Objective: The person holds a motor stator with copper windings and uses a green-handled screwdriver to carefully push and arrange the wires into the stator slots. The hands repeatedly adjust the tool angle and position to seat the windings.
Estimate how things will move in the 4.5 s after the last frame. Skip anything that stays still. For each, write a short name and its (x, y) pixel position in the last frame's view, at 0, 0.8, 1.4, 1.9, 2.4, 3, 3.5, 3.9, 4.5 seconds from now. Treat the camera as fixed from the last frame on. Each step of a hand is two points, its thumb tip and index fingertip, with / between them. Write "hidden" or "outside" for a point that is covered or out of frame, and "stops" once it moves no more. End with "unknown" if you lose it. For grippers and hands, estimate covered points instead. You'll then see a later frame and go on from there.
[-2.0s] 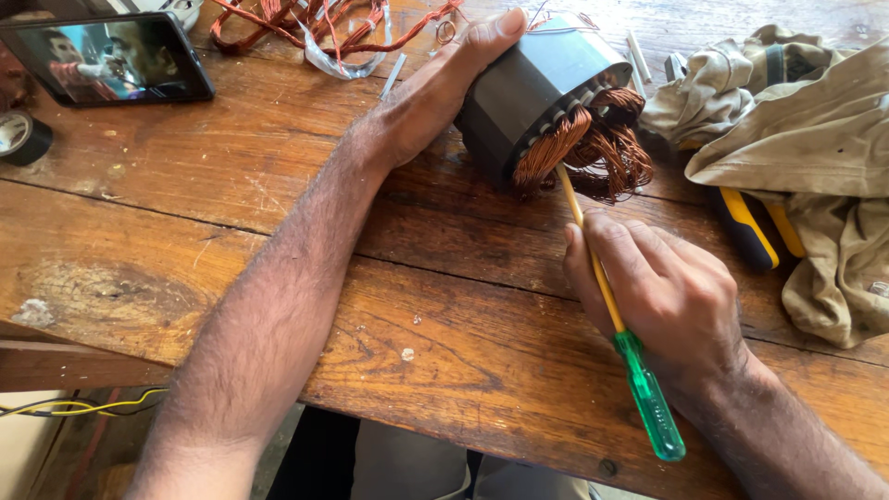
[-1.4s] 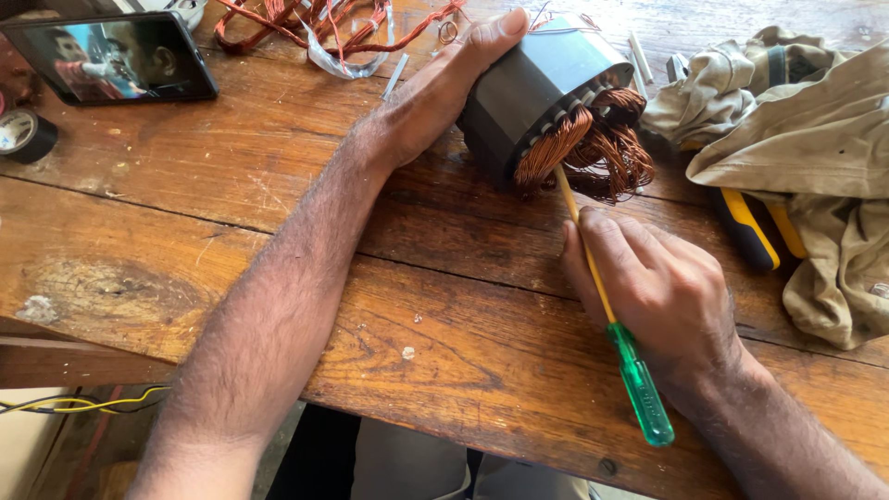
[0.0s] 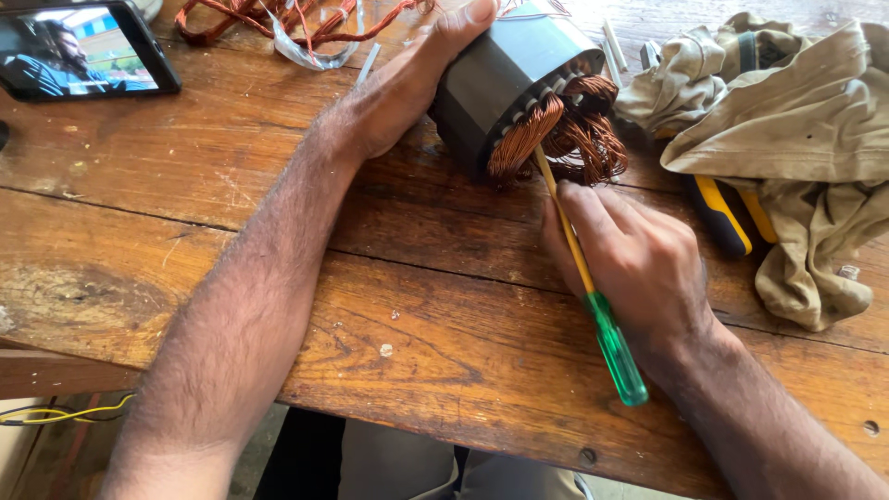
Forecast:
green-handled screwdriver: (590, 289) (606, 276) (617, 308) (590, 296) (637, 308) (625, 311) (616, 310) (608, 294) (587, 295)
left hand: (479, 13)/(486, 15) (476, 14)/(494, 11) (486, 4)/(493, 38) (462, 28)/(483, 24) (452, 26)/(483, 43) (465, 26)/(483, 19) (454, 26)/(492, 56) (458, 27)/(490, 44) (465, 13)/(484, 18)
right hand: (549, 207)/(563, 207) (552, 185)/(573, 171) (562, 202)/(574, 210) (556, 200)/(577, 220) (580, 202)/(586, 209) (565, 218)/(579, 220) (559, 218)/(569, 215) (554, 210)/(566, 210) (546, 209)/(569, 221)

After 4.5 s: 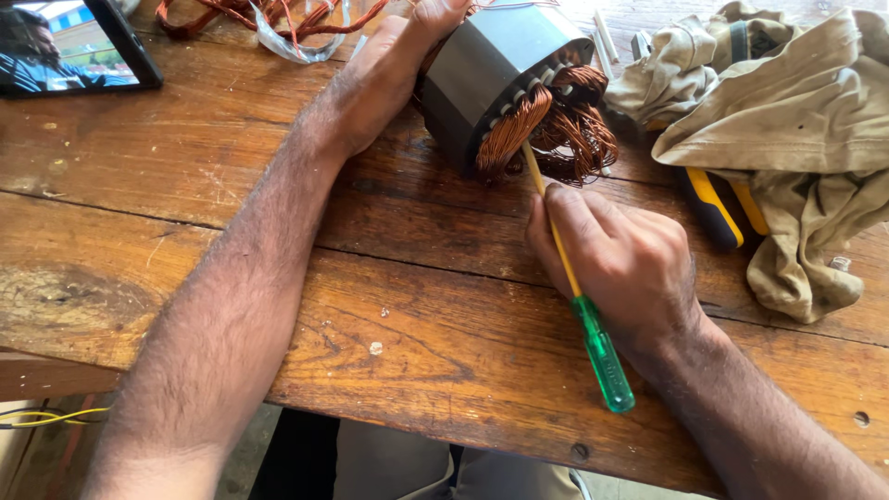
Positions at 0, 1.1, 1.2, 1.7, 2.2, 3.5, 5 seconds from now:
green-handled screwdriver: (576, 290) (619, 291) (615, 297) (626, 291) (606, 288) (595, 285) (598, 288)
left hand: (447, 1)/(470, 8) (436, 18)/(467, 83) (441, 11)/(470, 80) (442, 3)/(451, 55) outside/(442, 48) (432, 4)/outside outside
right hand: (535, 203)/(557, 215) (557, 196)/(568, 192) (551, 200)/(561, 194) (559, 199)/(574, 190) (544, 202)/(560, 189) (531, 210)/(545, 193) (528, 210)/(546, 198)

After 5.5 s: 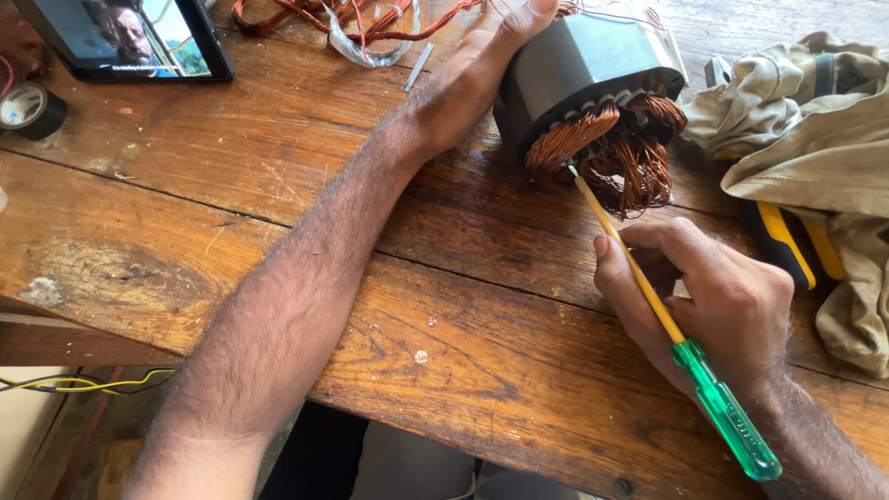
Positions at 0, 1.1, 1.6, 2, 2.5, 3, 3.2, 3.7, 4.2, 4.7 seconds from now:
green-handled screwdriver: (675, 335) (680, 338) (675, 325) (661, 328) (661, 330) (663, 333) (663, 335) (657, 326) (654, 322) (637, 326)
left hand: (535, 9)/(548, 1) (537, 3)/(564, 37) (534, 16)/(559, 51) (536, 21)/(556, 43) (526, 31)/outside (539, 22)/(555, 4) (543, 19)/outside (538, 29)/outside (540, 19)/outside (546, 13)/outside
right hand: (603, 247)/(621, 233) (610, 246)/(632, 237) (615, 240)/(638, 230) (607, 240)/(631, 247) (599, 246)/(623, 243) (600, 248)/(623, 243) (600, 249)/(623, 242) (595, 241)/(621, 232) (594, 233)/(617, 241) (607, 231)/(639, 265)

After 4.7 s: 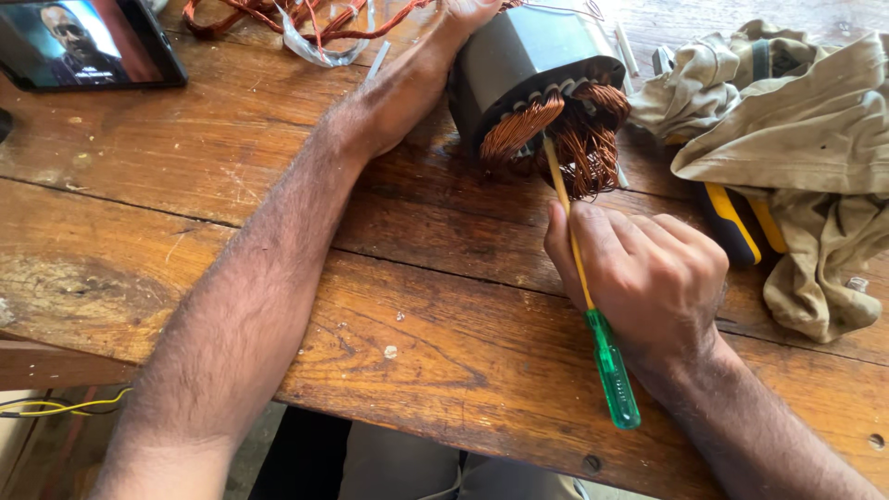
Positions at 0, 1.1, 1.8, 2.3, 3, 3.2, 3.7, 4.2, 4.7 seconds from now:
green-handled screwdriver: (588, 299) (600, 298) (634, 279) (657, 265) (624, 294) (619, 294) (607, 324) (586, 302) (594, 298)
left hand: (483, 2)/outside (475, 6)/outside (478, 9)/(499, 7) (469, 25)/(496, 21) (470, 7)/(502, 20) (467, 6)/(502, 18) (462, 12)/(505, 29) (460, 21)/(497, 37) (458, 12)/(499, 61)
right hand: (556, 211)/(587, 241) (558, 214)/(585, 238) (564, 209)/(568, 224) (569, 202)/(559, 225) (565, 214)/(578, 223) (568, 209)/(585, 230) (560, 223)/(577, 249) (562, 213)/(589, 258) (569, 208)/(592, 250)

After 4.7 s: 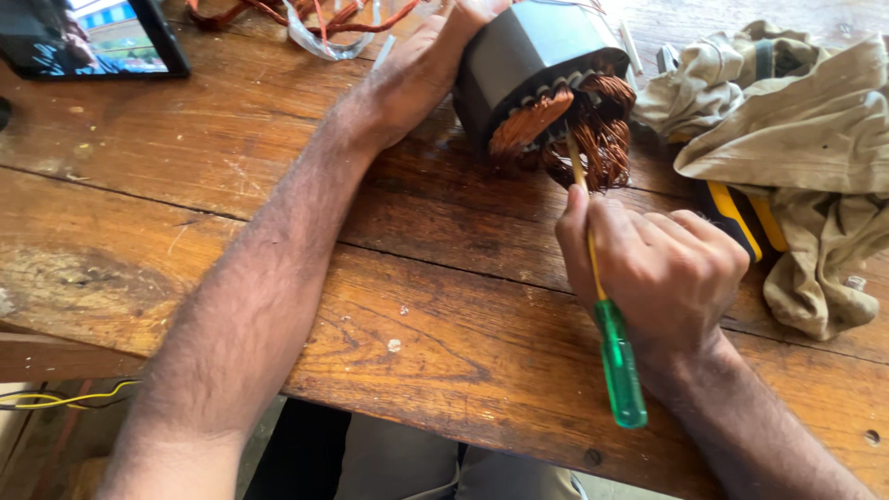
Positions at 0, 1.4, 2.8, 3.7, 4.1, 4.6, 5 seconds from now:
green-handled screwdriver: (601, 292) (633, 295) (610, 307) (577, 316) (585, 315) (595, 314) (599, 304)
left hand: (472, 5)/(508, 56) outside/(510, 26) (479, 29)/(508, 23) outside outside (475, 16)/outside (477, 3)/(505, 1)
right hand: (578, 202)/(599, 244) (572, 211)/(586, 206) (564, 223)/(585, 246) (555, 232)/(581, 240) (553, 235)/(577, 239) (555, 231)/(582, 256) (572, 220)/(589, 229)

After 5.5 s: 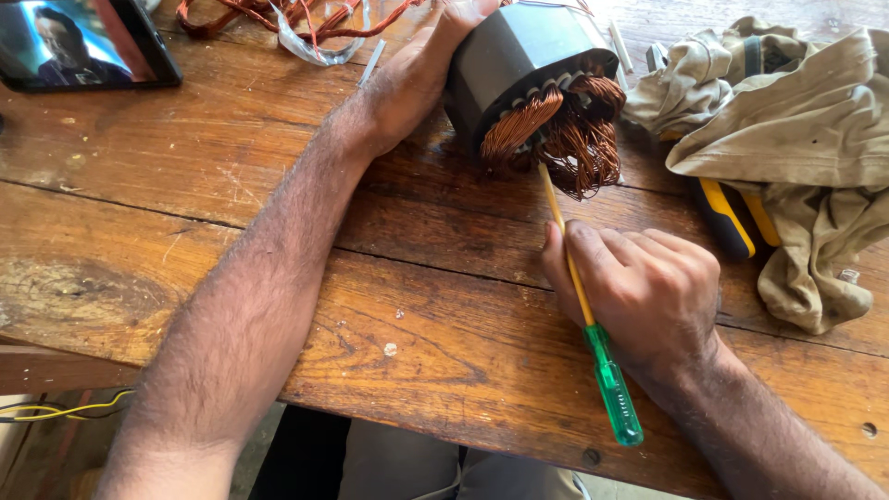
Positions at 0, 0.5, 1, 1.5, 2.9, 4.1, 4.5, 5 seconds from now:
green-handled screwdriver: (588, 317) (593, 305) (593, 317) (591, 320) (595, 308) (576, 282) (576, 282) (579, 290)
left hand: (467, 9)/outside (467, 33)/(498, 16) (464, 19)/(501, 14) (470, 33)/(499, 11) (457, 8)/(501, 19) (458, 31)/(475, 22) (459, 30)/(474, 23) (469, 6)/(482, 55)
right hand: (551, 229)/(584, 264) (558, 218)/(579, 224) (550, 233)/(580, 264) (548, 236)/(576, 260) (553, 226)/(575, 245) (542, 204)/(576, 232) (544, 204)/(576, 220) (551, 206)/(583, 237)

